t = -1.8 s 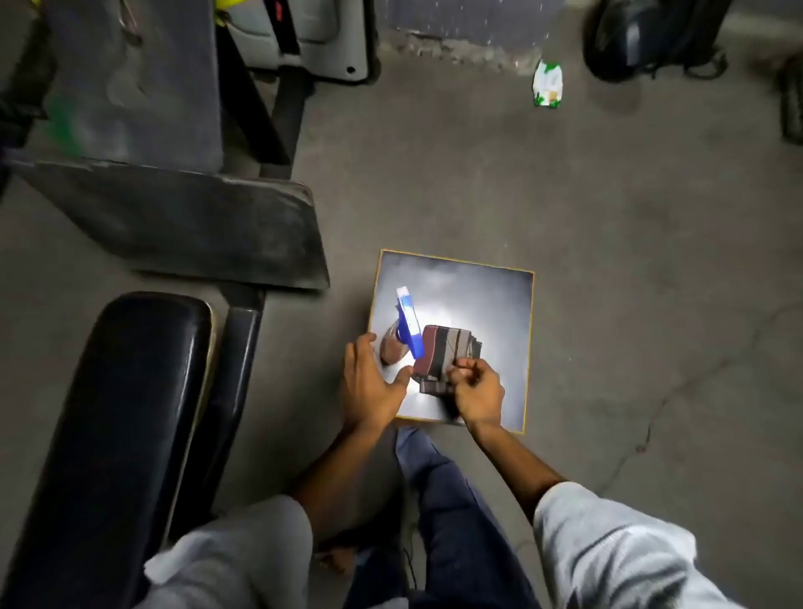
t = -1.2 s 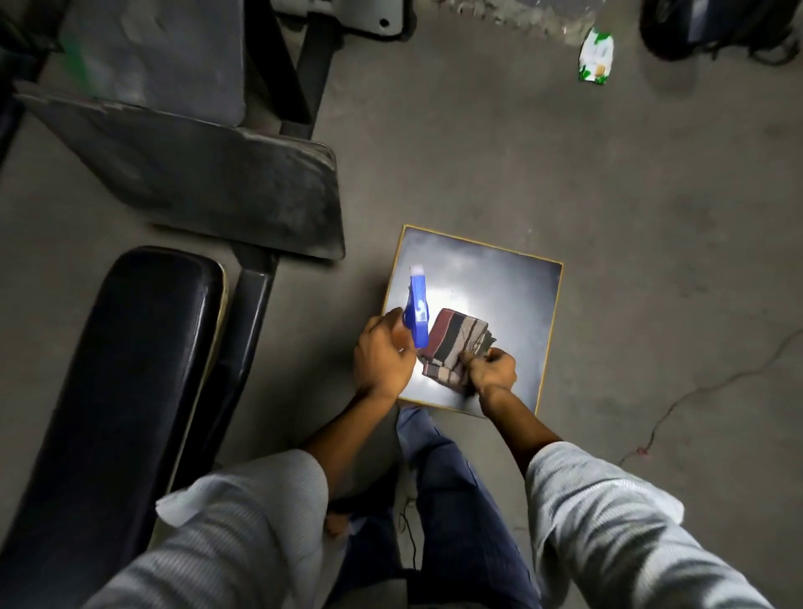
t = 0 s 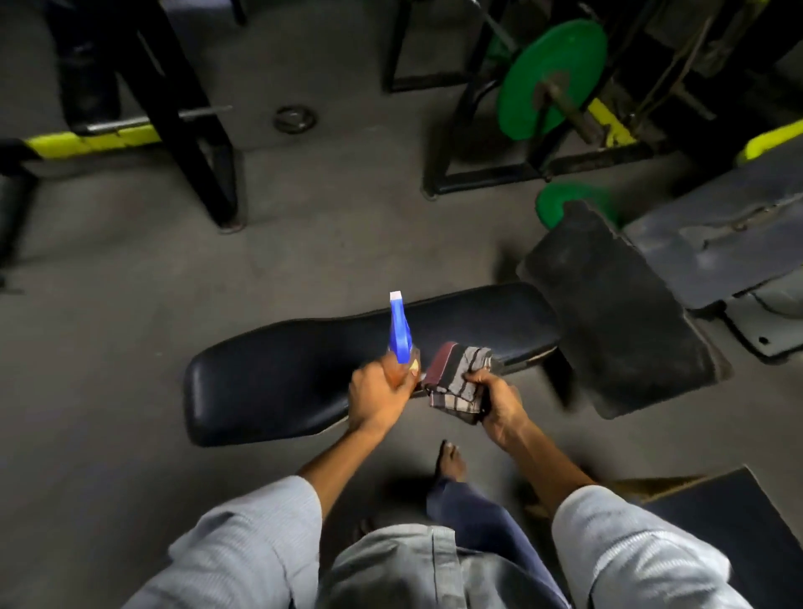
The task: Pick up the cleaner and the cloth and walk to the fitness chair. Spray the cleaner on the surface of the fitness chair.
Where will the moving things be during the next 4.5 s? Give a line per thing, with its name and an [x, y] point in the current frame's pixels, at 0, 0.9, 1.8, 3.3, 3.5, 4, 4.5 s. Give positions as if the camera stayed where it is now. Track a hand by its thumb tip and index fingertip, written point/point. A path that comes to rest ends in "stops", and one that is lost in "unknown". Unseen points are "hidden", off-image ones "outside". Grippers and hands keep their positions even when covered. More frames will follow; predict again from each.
spray bottle with blue nozzle: [400, 352] [352, 326] [303, 329] [317, 351] [335, 354] [358, 348] [350, 366]
folded striped cloth: [459, 379] [406, 336] [397, 335] stops
left hand: [418, 371]/[396, 376] [355, 313]/[359, 331] [303, 363]/[272, 360] [310, 384]/[285, 365] [310, 382]/[287, 366] [317, 380]/[300, 367] [298, 391]/[263, 394]
right hand: [463, 385]/[461, 376] [416, 339]/[421, 323] [276, 329]/[279, 326] [294, 345]/[294, 344] [312, 345]/[315, 347] [338, 337]/[342, 339] [322, 363]/[331, 364]

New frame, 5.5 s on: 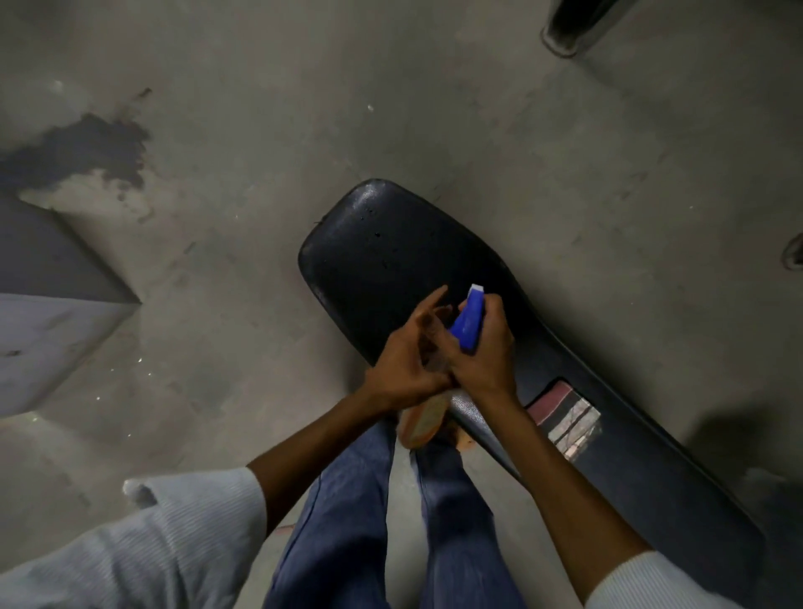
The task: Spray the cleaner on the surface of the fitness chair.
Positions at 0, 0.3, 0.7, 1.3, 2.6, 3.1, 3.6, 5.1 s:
spray bottle with blue nozzle: [444, 370] [397, 360] [346, 394] [328, 435] [413, 402] [458, 412] [591, 434] [641, 506]
folded striped cloth: [563, 421] [563, 421] [563, 421] [563, 421] [565, 421] [567, 423] [622, 446] [612, 455]
left hand: [464, 375]/[448, 293] [422, 328]/[426, 303] [383, 358]/[373, 378] [378, 418]/[376, 415] [476, 398]/[463, 403] [516, 413]/[509, 415] [696, 469]/[679, 436] [659, 556]/[658, 485]
right hand: [420, 320]/[459, 308] [397, 357]/[420, 306] [452, 371]/[498, 327] [461, 381]/[498, 331] [521, 420]/[568, 382] [527, 427]/[581, 399] [586, 465]/[597, 435] [653, 531]/[661, 536]

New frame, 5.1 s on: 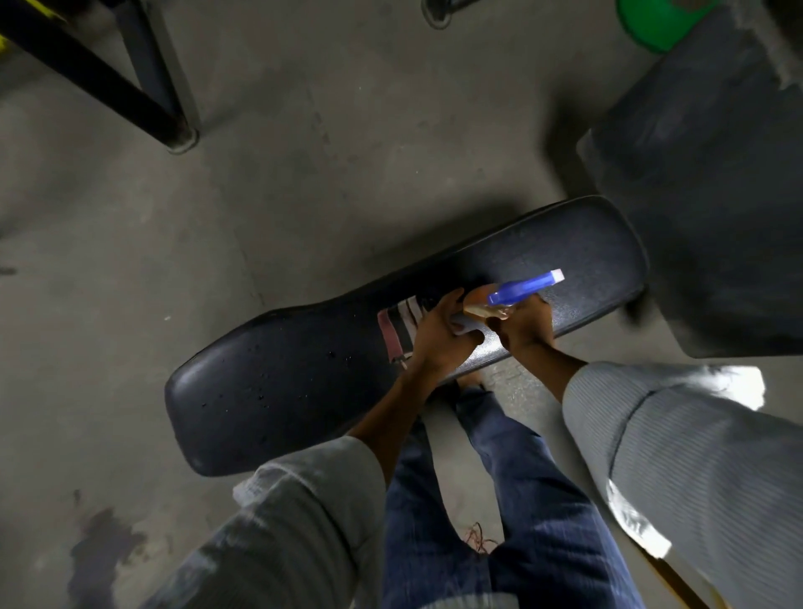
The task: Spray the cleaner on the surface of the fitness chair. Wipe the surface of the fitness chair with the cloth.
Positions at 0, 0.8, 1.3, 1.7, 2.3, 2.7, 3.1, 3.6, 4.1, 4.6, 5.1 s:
folded striped cloth: [405, 330] [404, 326] [406, 330] [398, 325] [348, 334] [314, 338] [278, 343] [241, 366] [205, 385] [184, 394] [192, 443]
left hand: [484, 339]/[457, 297] [441, 337]/[436, 324] [390, 353]/[383, 344] [388, 338]/[380, 331] [316, 366]/[288, 354] [296, 378]/[268, 371] [272, 392]/[237, 391] [247, 413]/[217, 414] [226, 432]/[194, 436] [222, 446]/[193, 452] [211, 473]/[187, 476]
right hand: [492, 317]/[500, 311] [461, 345]/[478, 333] [399, 321]/[424, 294] [399, 311]/[404, 294] [334, 345]/[334, 314] [301, 347]/[295, 319] [263, 354]/[256, 326] [226, 382]/[215, 355] [189, 402]/[175, 378] [163, 416]/[154, 395] [188, 453]/[167, 443]

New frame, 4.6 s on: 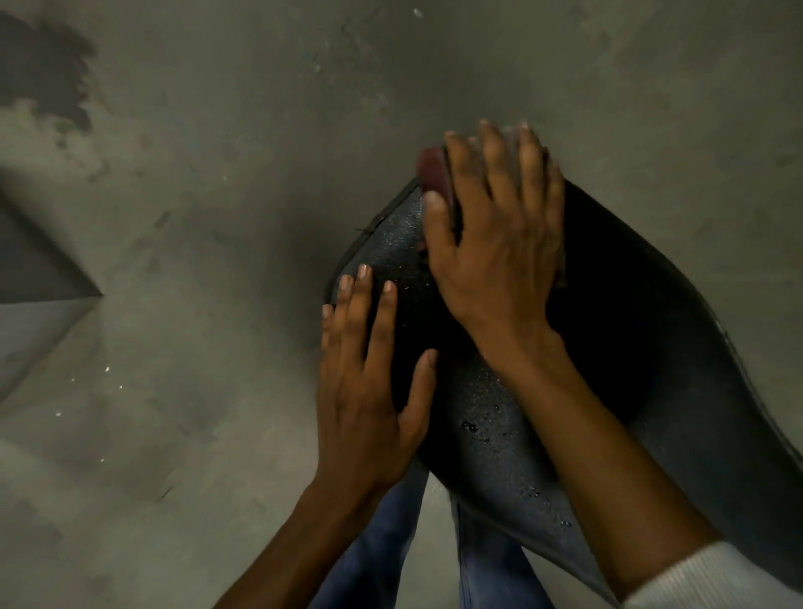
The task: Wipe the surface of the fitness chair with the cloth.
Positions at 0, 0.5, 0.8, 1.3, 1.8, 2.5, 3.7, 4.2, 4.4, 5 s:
folded striped cloth: [484, 201] [413, 290] [413, 292] [402, 312] [438, 363] [464, 405] [567, 482] [617, 481] [697, 472] [743, 462]
left hand: [423, 347]/[380, 284] [368, 358]/[331, 302] [457, 329]/[419, 264] [443, 361]/[400, 302] [483, 391]/[454, 326] [493, 442]/[488, 375] [502, 439]/[510, 363] [532, 437]/[532, 368] [574, 438]/[589, 369] [596, 419]/[621, 356]
right hand: [439, 186]/[465, 131] [396, 298]/[388, 230] [511, 295]/[519, 242] [510, 297]/[526, 241] [572, 325]/[603, 279] [627, 406]/[660, 364] [537, 472]/[580, 422] [592, 464]/[645, 430] [683, 462]/[740, 427] [730, 446]/[792, 419]

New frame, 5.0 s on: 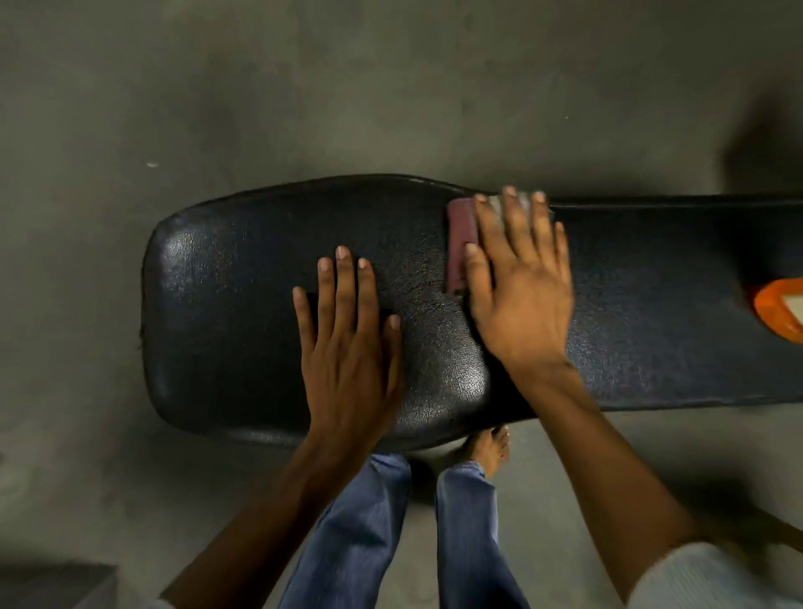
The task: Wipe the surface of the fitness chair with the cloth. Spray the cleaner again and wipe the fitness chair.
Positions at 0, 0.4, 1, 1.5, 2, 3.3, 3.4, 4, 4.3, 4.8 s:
spray bottle with blue nozzle: [783, 309] [783, 309] [783, 309] [783, 309] [783, 309] [783, 309] [783, 309] [783, 309] [783, 309] outside
folded striped cloth: [499, 246] [470, 275] [513, 326] [574, 313] [579, 277] [643, 309] [632, 330] [654, 309] [643, 310] [643, 310]
left hand: [385, 314]/[355, 263] [409, 314]/[386, 260] [466, 306]/[449, 254] [508, 303]/[495, 249] [534, 281]/[522, 226] [600, 287]/[591, 238] [599, 284]/[592, 236] [647, 287]/[637, 243] outside outside
right hand: [479, 246]/[494, 194] [449, 276]/[461, 225] [498, 330]/[520, 277] [567, 312]/[593, 263] [579, 276]/[598, 225] [649, 309]/[674, 260] [642, 330]/[665, 279] [721, 318]/[724, 288] outside outside

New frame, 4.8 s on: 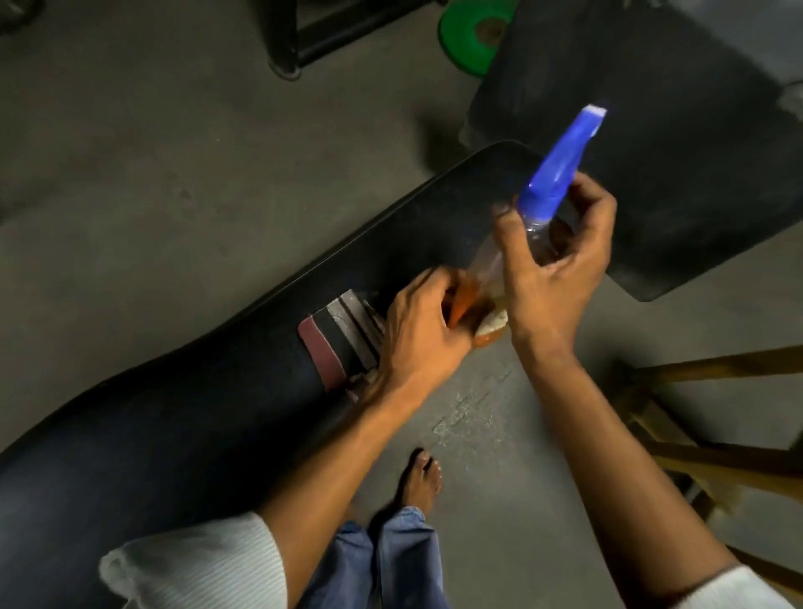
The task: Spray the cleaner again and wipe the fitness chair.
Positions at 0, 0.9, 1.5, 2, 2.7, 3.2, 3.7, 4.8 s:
spray bottle with blue nozzle: [521, 239] [471, 405] [518, 397] [519, 403] [535, 344] [546, 369] [558, 333] [534, 393]
left hand: [482, 317]/[468, 299] [385, 347]/[373, 312] [435, 329]/[424, 303] [465, 330]/[436, 287] [467, 272]/[429, 238] [498, 263]/[469, 227] [514, 247]/[485, 212] [478, 271]/[448, 229]
right hand: [506, 206]/[562, 186] [428, 340]/[435, 340] [505, 318]/[505, 316] [517, 327]/[517, 327] [544, 256]/[543, 253] [568, 278]/[567, 283] [587, 238]/[583, 247] [555, 308]/[550, 297]

